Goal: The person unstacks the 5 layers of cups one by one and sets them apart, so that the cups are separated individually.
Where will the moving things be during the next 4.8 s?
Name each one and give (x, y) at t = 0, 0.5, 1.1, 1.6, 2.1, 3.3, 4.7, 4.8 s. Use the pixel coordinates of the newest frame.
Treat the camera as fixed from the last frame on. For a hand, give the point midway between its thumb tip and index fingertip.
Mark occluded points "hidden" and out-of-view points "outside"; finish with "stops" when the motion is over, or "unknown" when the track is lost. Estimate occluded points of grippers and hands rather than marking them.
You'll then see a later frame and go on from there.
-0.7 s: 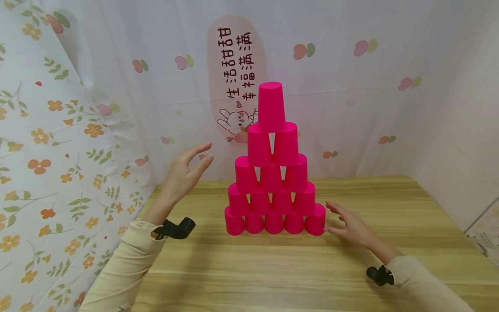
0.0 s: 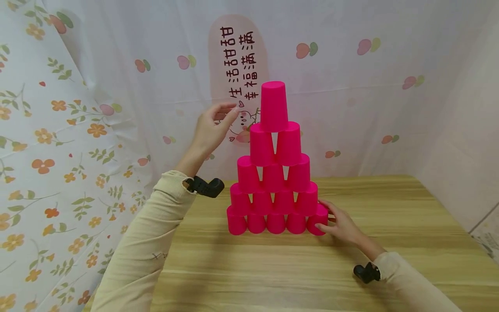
pink plastic cup: (274, 106) (274, 106) (274, 106) (269, 102) (236, 103) (160, 167) (178, 201) (178, 201)
left hand: (240, 108) (258, 90) (277, 96) (271, 95) (238, 98) (162, 164) (178, 206) (178, 206)

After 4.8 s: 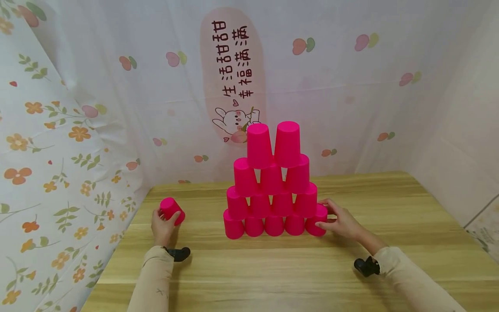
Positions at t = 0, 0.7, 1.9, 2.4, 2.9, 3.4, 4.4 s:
pink plastic cup: (260, 145) (260, 145) (260, 145) (260, 145) (260, 145) (260, 146) (214, 140)
left hand: (171, 211) (166, 211) (188, 168) (218, 151) (250, 137) (260, 140) (214, 136)

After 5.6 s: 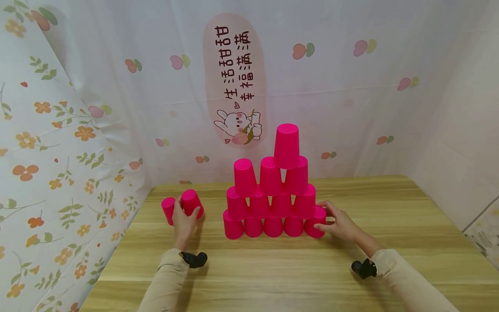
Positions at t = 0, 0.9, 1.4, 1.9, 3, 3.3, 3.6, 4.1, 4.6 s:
pink plastic cup: (287, 146) (287, 146) (287, 146) (287, 146) (287, 146) (287, 146) (287, 146) (288, 146) (276, 141)
left hand: (191, 202) (190, 210) (191, 209) (189, 196) (254, 133) (281, 134) (290, 138) (290, 141) (275, 137)

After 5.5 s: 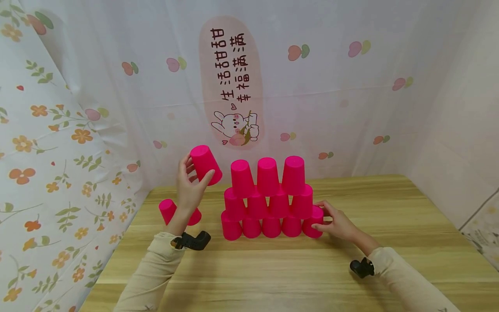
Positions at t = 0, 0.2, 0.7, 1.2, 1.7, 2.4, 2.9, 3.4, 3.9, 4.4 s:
pink plastic cup: (205, 166) (204, 178) (207, 198) (209, 206) stops
left hand: (204, 162) (203, 175) (207, 195) (209, 205) (207, 208) (206, 204) (201, 180) (223, 168) (242, 175) (243, 179)

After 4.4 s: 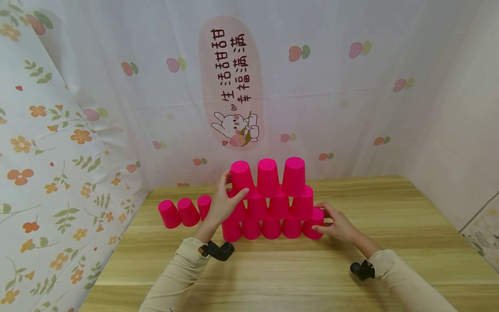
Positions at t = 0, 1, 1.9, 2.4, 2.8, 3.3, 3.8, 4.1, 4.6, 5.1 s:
pink plastic cup: (242, 179) (212, 179) (156, 216) (159, 231) stops
left hand: (243, 180) (212, 179) (156, 216) (157, 232) (157, 234) (157, 233) (152, 228) (156, 212) (196, 189) (249, 172)

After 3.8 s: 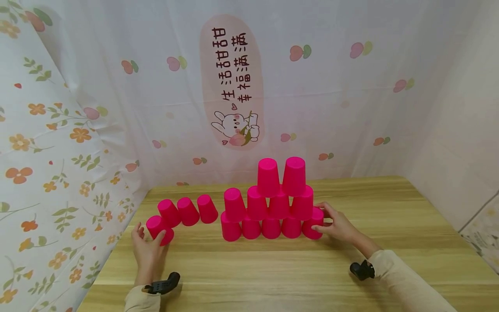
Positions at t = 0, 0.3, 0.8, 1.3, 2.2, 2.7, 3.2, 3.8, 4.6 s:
pink plastic cup: (268, 178) (268, 178) (268, 178) (268, 178) (269, 177) (262, 179) (231, 183) (186, 204) (179, 229)
left hand: (152, 227) (156, 211) (196, 189) (250, 172) (270, 170) (265, 172) (231, 177) (188, 199) (178, 225)

